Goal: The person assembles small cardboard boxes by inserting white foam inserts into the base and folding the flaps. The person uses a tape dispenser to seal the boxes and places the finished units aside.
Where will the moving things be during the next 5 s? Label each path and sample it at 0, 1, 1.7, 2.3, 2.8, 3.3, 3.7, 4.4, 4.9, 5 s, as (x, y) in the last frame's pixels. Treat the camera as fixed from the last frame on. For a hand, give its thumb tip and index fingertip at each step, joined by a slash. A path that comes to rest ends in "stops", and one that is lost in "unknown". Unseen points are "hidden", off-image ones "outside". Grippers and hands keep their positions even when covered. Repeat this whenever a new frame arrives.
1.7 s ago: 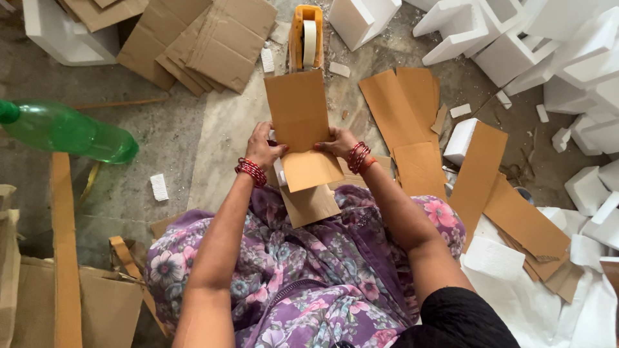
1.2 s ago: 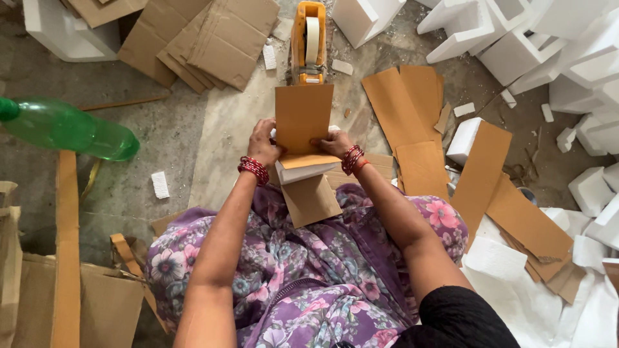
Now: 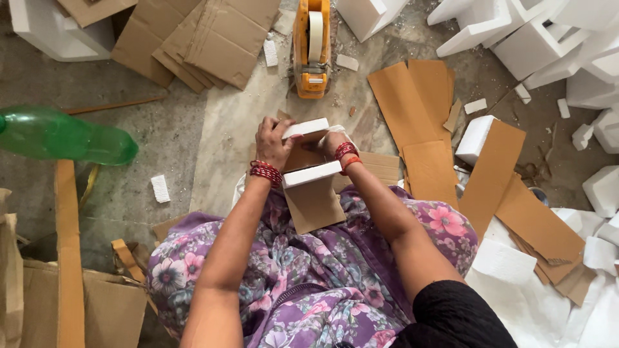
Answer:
left hand: (300, 136)/(292, 122) (301, 136)/(303, 119) (300, 136)/(306, 120) (297, 139)/(308, 123) (295, 140)/(307, 123) (293, 141)/(307, 124) (294, 143)/(305, 128) (297, 145)/(302, 129) (277, 139)/(288, 124) (277, 139)/(287, 124)
right hand: (306, 150)/(318, 144) (322, 68)/(324, 70) (328, 153)/(327, 153) (319, 158)/(318, 157) (318, 139)/(329, 131) (310, 87)/(307, 94) (308, 112)/(309, 114) (318, 133)/(318, 122) (319, 141)/(319, 126) (323, 144)/(320, 122)

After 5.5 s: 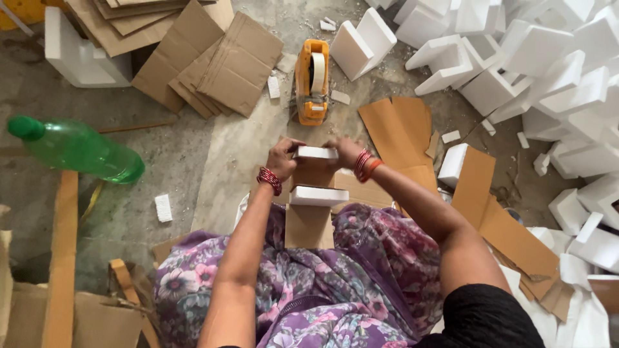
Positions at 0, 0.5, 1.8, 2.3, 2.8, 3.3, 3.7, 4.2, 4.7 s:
brown cardboard wrapper strip: (309, 224) (315, 221) (316, 227) (315, 226) (316, 225) (317, 230) (316, 226) (316, 212) (339, 190)
left hand: (298, 158)/(304, 144) (310, 156)/(310, 140) (309, 166)/(312, 152) (306, 168)/(306, 154) (309, 163)/(296, 147) (310, 173)/(306, 155) (308, 174)/(298, 157) (296, 184)/(284, 182) (290, 168)/(282, 143)
right hand: (330, 168)/(326, 149) (323, 110)/(324, 116) (318, 170)/(319, 171) (307, 118)/(306, 121) (307, 146)/(310, 145) (319, 154)/(324, 153) (321, 156)/(319, 143) (329, 154)/(330, 146) (336, 164)/(342, 175)

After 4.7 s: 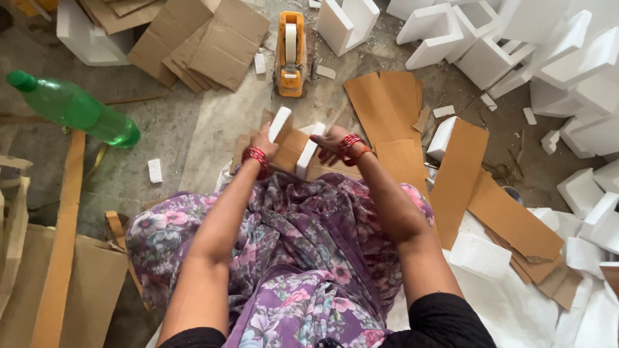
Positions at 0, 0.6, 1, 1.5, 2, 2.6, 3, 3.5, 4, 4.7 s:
white U-shaped foam insert: (295, 143) (284, 138) (285, 137) (285, 137) (284, 137) (286, 143) (286, 142) (288, 144) (287, 141) (288, 151)
orange cardboard liner strip: (291, 146) (284, 135) (285, 134) (283, 134) (283, 134) (286, 138) (286, 137) (288, 140) (287, 137) (289, 148)
brown cardboard wrapper strip: (319, 164) (283, 165) (282, 163) (281, 164) (280, 162) (282, 167) (281, 166) (284, 169) (282, 165) (282, 175)
left hand: (274, 142)/(269, 119) (266, 120)/(281, 107) (278, 118)/(287, 106) (275, 121)/(285, 108) (279, 121)/(286, 106) (281, 124)/(285, 111) (273, 123)/(286, 111) (272, 122)/(286, 109) (271, 125)/(285, 112) (275, 131)/(286, 118)
right hand: (313, 136)/(321, 149) (296, 126)/(297, 105) (297, 121)/(296, 106) (304, 72)/(308, 82) (300, 72)/(301, 78) (299, 144)/(300, 143) (296, 144)/(298, 144) (304, 134)/(309, 129) (295, 88)/(293, 93) (299, 134)/(299, 128)

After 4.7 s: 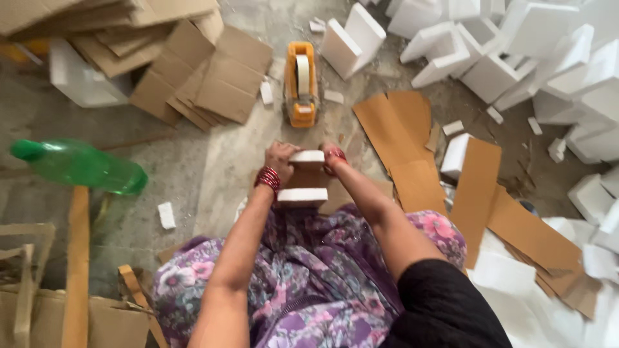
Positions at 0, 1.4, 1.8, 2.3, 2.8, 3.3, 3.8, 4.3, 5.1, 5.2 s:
white U-shaped foam insert: (305, 180) (324, 169) (324, 171) (326, 175) (325, 176) (325, 177) (328, 176) (330, 175) (334, 165) (334, 167)
orange cardboard liner strip: (306, 176) (318, 168) (315, 170) (318, 176) (322, 174) (322, 174) (326, 174) (328, 172) (334, 162) (334, 162)
brown cardboard wrapper strip: (302, 206) (325, 194) (326, 197) (327, 202) (328, 203) (328, 201) (332, 201) (335, 201) (334, 191) (331, 193)
left hand: (292, 164)/(302, 150) (306, 153)/(306, 137) (302, 157)/(311, 140) (313, 165)/(312, 150) (311, 167)/(307, 153) (311, 167)/(308, 153) (315, 166)/(297, 151) (319, 169)/(309, 150) (319, 164)/(306, 158) (317, 160)/(315, 159)
right hand: (313, 157)/(313, 150) (319, 154)/(319, 157) (314, 172)/(321, 177) (318, 177)/(317, 172) (316, 126)/(317, 129) (307, 116)/(305, 121) (313, 149)/(319, 147) (324, 151)/(326, 149) (340, 151)/(346, 139) (346, 150)/(355, 138)

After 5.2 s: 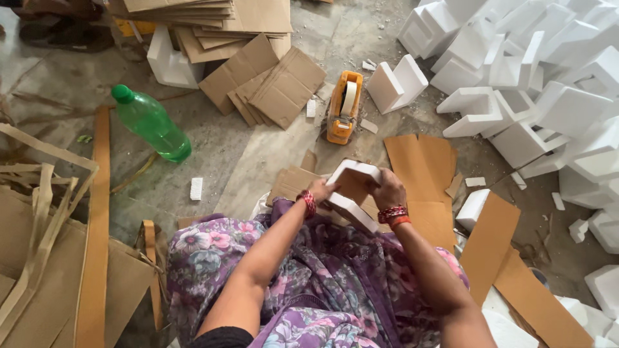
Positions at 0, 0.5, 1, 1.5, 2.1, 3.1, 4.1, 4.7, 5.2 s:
white U-shaped foam insert: (352, 193) (344, 191) (335, 189) (346, 189) (343, 187) (337, 206) (335, 234) (337, 234) (327, 215)
orange cardboard liner strip: (353, 189) (343, 196) (339, 196) (345, 189) (342, 189) (335, 213) (336, 249) (336, 247) (329, 218)
brown cardboard wrapper strip: (343, 217) (315, 204) (316, 204) (319, 202) hidden hidden (329, 216) (331, 215) (344, 203)
left hand: (338, 184)/(336, 184) (332, 178)/(330, 166) (333, 176)/(331, 165) (334, 177)/(332, 165) (331, 178)/(333, 166) (327, 195)/(325, 182) (324, 238)/(326, 227) (323, 239)/(325, 227) (309, 207)/(305, 194)
right hand: (367, 180)/(377, 171) (355, 135)/(358, 137) (348, 158)/(346, 163) (342, 197)/(342, 192) (327, 206)/(327, 205) (328, 175)/(332, 176) (321, 210)/(324, 179) (324, 212)/(327, 187) (335, 189)/(333, 185)

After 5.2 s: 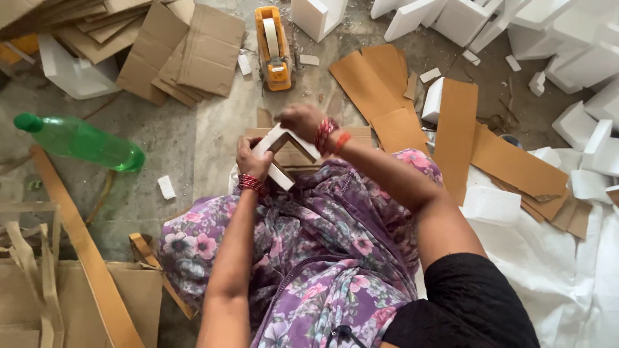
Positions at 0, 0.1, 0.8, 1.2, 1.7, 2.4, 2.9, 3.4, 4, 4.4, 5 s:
white U-shaped foam insert: (286, 153) (275, 146) (294, 158) hidden hidden hidden hidden hidden hidden hidden hidden
brown cardboard wrapper strip: (298, 135) (284, 116) (300, 126) hidden hidden hidden hidden hidden hidden hidden hidden
white U-shaped foam insert: (318, 15) (318, 15) (318, 15) (318, 15) (318, 15) (353, 43) (348, 123) (291, 123) (289, 125) (286, 124) (296, 127)
brown cardboard wrapper strip: hidden hidden (365, 143) (365, 143) (305, 126) (294, 133) (275, 135) (260, 135) (268, 135) (301, 122) (327, 128)
left hand: (267, 151)/(258, 140) (263, 147)/(252, 137) (264, 155)/(255, 146) (232, 155)/(231, 154) (248, 144)/(235, 132) (252, 138)/(237, 119) (247, 136)/(238, 126) (243, 131)/(239, 128) (242, 138)/(238, 136) (274, 122)/(265, 122) (283, 123)/(276, 125)
right hand: (283, 125)/(280, 121) (281, 144)/(278, 139) (321, 167)/(325, 128) (469, 54)/(478, 28) (339, 13)/outside (347, 64)/(358, 62) (325, 128)/(337, 112) (262, 125)/(277, 110) (265, 123)/(275, 108) (270, 125)/(267, 123) (349, 131)/(358, 130)

